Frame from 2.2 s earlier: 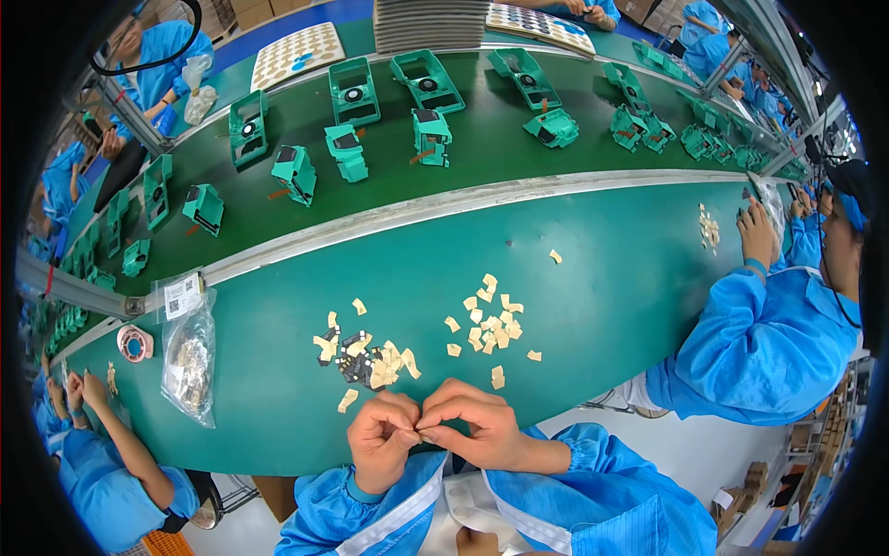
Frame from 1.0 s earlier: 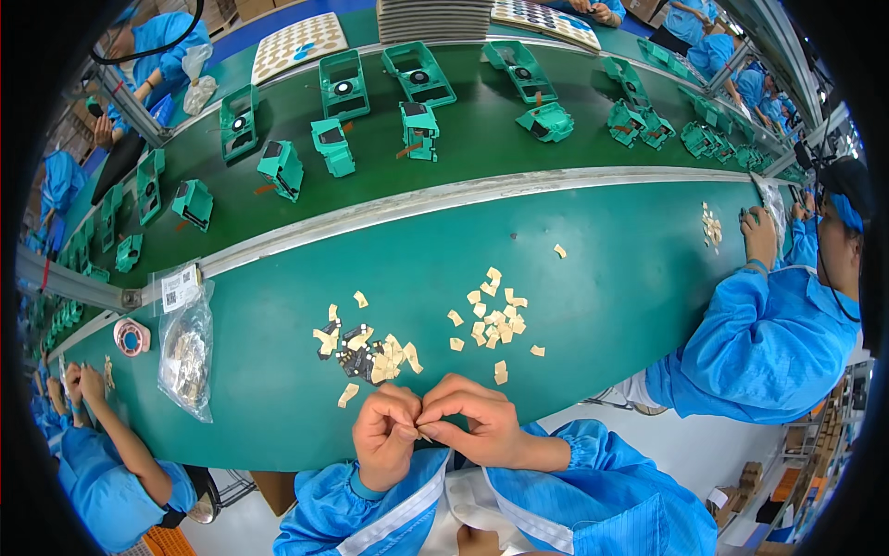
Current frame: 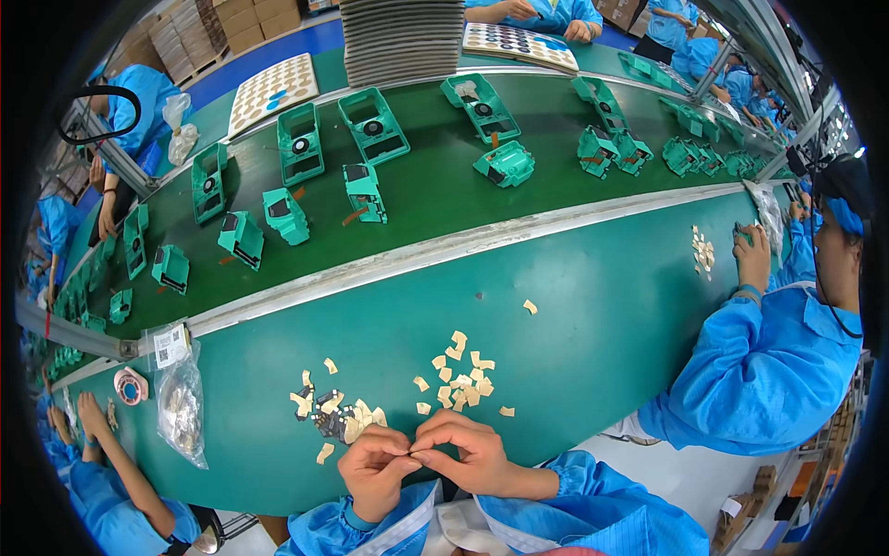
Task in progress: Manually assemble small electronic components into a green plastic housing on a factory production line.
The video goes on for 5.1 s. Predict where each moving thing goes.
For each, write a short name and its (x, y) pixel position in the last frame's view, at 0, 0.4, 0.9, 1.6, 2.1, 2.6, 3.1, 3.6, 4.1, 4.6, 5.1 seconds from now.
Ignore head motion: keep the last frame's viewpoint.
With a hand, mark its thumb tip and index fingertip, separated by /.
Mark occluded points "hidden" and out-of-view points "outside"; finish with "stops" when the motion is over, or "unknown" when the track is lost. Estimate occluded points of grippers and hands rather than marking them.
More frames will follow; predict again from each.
left hand: (419, 460)/(396, 449) (429, 459)/(401, 455) (413, 478)/(390, 466) (413, 475)/(392, 467) (409, 470)/(398, 464) (403, 468)/(395, 466) (398, 468)/(389, 464) (414, 466)/(396, 461) (402, 464)/(392, 462) (413, 473)/(392, 463) (405, 466)/(393, 464)
right hand: (418, 455)/(414, 446) (421, 451)/(422, 444) (406, 469)/(405, 458) (409, 471)/(411, 459) unknown

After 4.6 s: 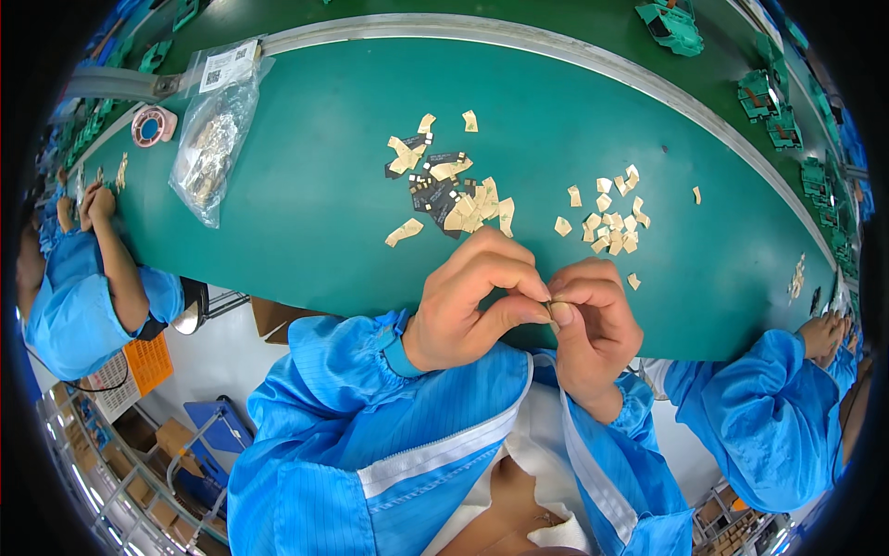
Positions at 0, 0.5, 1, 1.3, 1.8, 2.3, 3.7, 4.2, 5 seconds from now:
black flexible circuit strip: (550, 304) (544, 310) (542, 300) (590, 281) (677, 278) (754, 54) outside (685, 30) (494, 152)
green plastic housing: hidden hidden hidden hidden outside outside outside (602, 76) (496, 316)
beige backing paper: hidden (545, 322) (537, 306) (536, 295) (585, 309) (585, 309) (585, 309) (585, 309) hidden
left hand: (548, 317)/(532, 291) (537, 301)/(533, 294) (534, 297)/(522, 295) (525, 287)/(511, 288) (546, 273)/(556, 260) (537, 290)/(526, 285) (431, 247)/(409, 226) (426, 270)/(396, 239) (453, 409)/(438, 159)
right hand: (544, 305)/(555, 294) (539, 308)/(548, 295) (544, 300)/(552, 290) (594, 281)/(598, 271) (678, 277)/(688, 271) (672, 79)/(756, 66) outside (671, 29)/(583, 6) (547, 239)/(497, 150)

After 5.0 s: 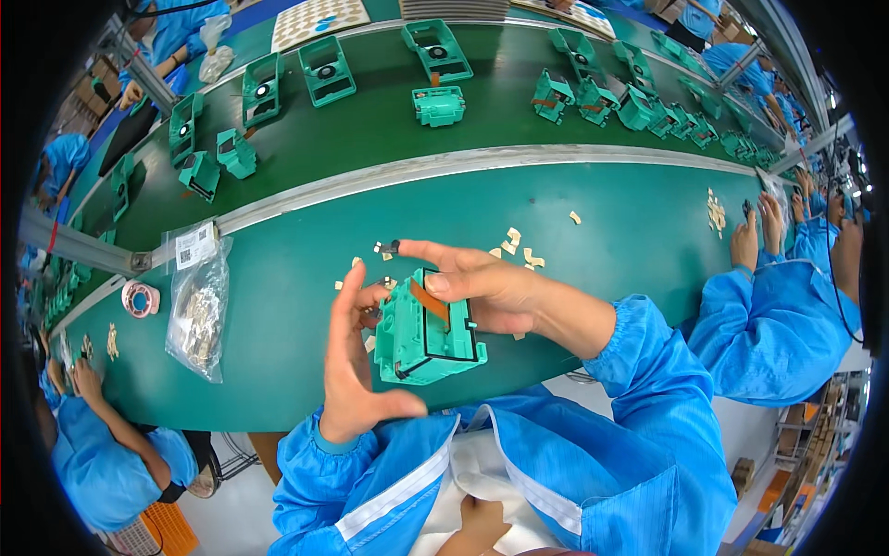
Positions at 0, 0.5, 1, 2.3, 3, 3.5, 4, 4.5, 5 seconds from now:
black flexible circuit strip: (389, 247) (407, 237) (491, 203) (493, 284) (476, 328) (471, 327) (468, 328) (469, 323) (469, 331)
green plastic housing: (425, 331) (432, 335) (380, 299) (370, 361) (394, 334) stops
left hand: (428, 404)/(361, 265) (396, 394)/(364, 259) (435, 325)/(326, 252) (424, 399)/(341, 323) (423, 366)/(369, 300) (417, 365)/(371, 298) unknown
right hand: (427, 271)/(396, 250) (429, 281)/(414, 249) (488, 277)/(499, 207) (492, 302)/(492, 254) (469, 339)/(473, 327) (466, 338)/(472, 325) (461, 340)/(468, 322) (460, 341)/(470, 320) (459, 352)/(466, 327)

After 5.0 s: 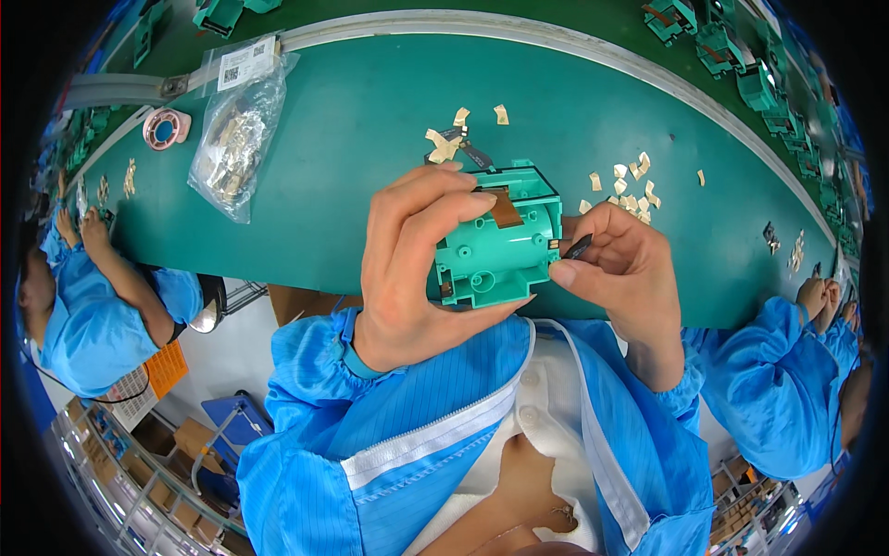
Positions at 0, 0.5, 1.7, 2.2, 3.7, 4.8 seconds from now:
black flexible circuit strip: (574, 250) (569, 255) (539, 262) (524, 254) (518, 251) (518, 245)
green plastic housing: (499, 236) (493, 241) (512, 218) (501, 210) stops
left hand: (511, 274)/(490, 197) (513, 283)/(479, 203) (524, 310)/(466, 164) (516, 266)/(462, 156) (507, 265)/(467, 163) (500, 259)/(468, 158)
right hand: (555, 269)/(573, 244) (563, 276)/(568, 247) (546, 268)/(549, 248) (549, 267)/(542, 241) (534, 249)/(551, 247) (524, 223)/(542, 237)

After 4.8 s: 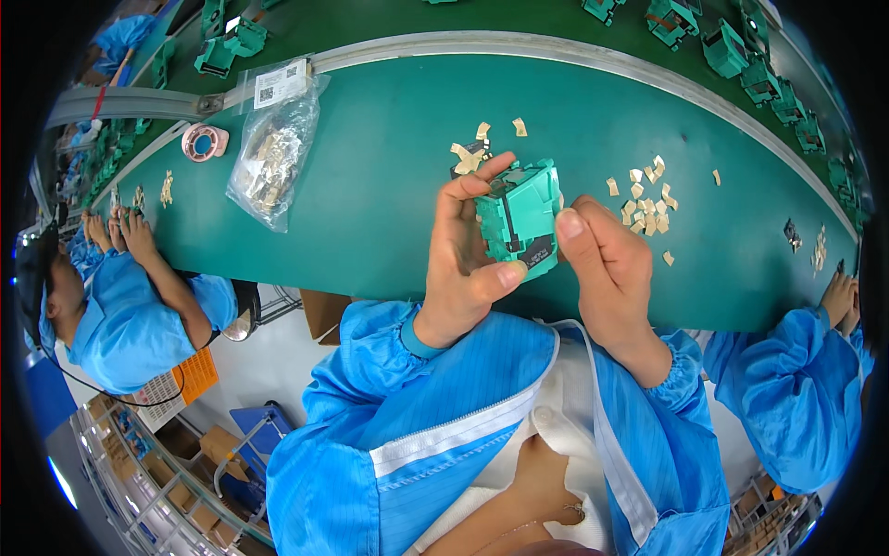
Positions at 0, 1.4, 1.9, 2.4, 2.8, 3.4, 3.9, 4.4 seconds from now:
green plastic housing: (520, 218) outside outside hidden hidden hidden hidden hidden
black flexible circuit strip: hidden (542, 222) (569, 253) (569, 266) (577, 271) (579, 281) stops
left hand: (519, 266)/(489, 174) (532, 257)/(526, 220) (550, 254)/(553, 237) (549, 261)/(561, 248) (551, 274)/(564, 259) (556, 277)/(566, 269) (552, 278)/(567, 270) (548, 274)/(561, 269)
right hand: (540, 231)/(559, 245) (545, 240)/(546, 231) (585, 248)/(575, 232) (572, 279)/(576, 270) (573, 275)/(584, 265) (578, 279)/(590, 269) (586, 286)/(592, 275) (580, 279)/(591, 272)

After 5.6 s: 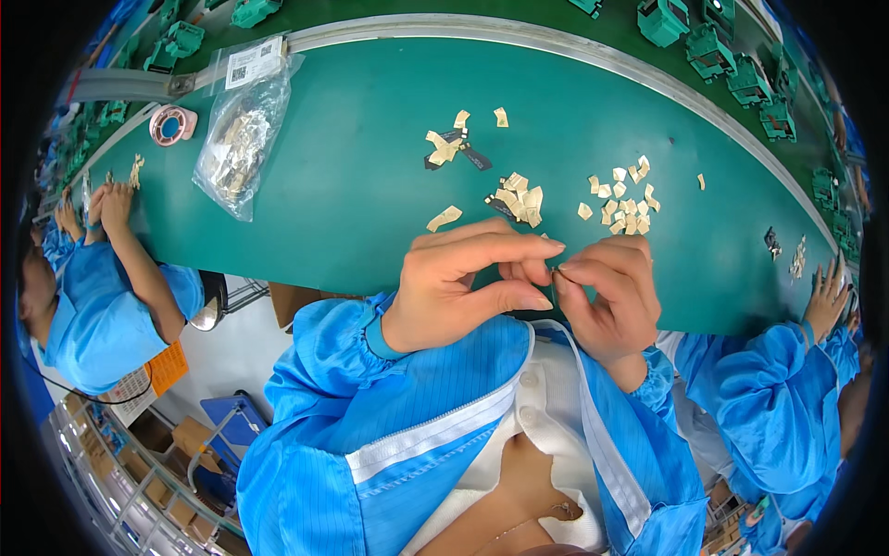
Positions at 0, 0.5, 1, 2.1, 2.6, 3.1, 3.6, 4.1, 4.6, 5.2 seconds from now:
black flexible circuit strip: (553, 275) (546, 288) (542, 289) (538, 292) (537, 281) (581, 218) (532, 220) (543, 222) (541, 236) (644, 184)
left hand: (540, 303)/(550, 254) (539, 288)/(536, 268) (533, 292)/(523, 276) (529, 294)/(520, 277) (528, 273)/(524, 269) (490, 230)/(473, 224) (485, 254)/(471, 211) (510, 240)/(502, 230) (511, 249)/(505, 235) (534, 263)/(529, 234)
right hand: (552, 270)/(569, 263) (544, 282)/(556, 272) (539, 285)/(551, 273) (535, 286)/(548, 278) (537, 277)/(551, 267) (574, 223)/(586, 219) (533, 229)/(550, 218) (552, 246)/(564, 216) (548, 251)/(563, 233) (635, 196)/(636, 192)

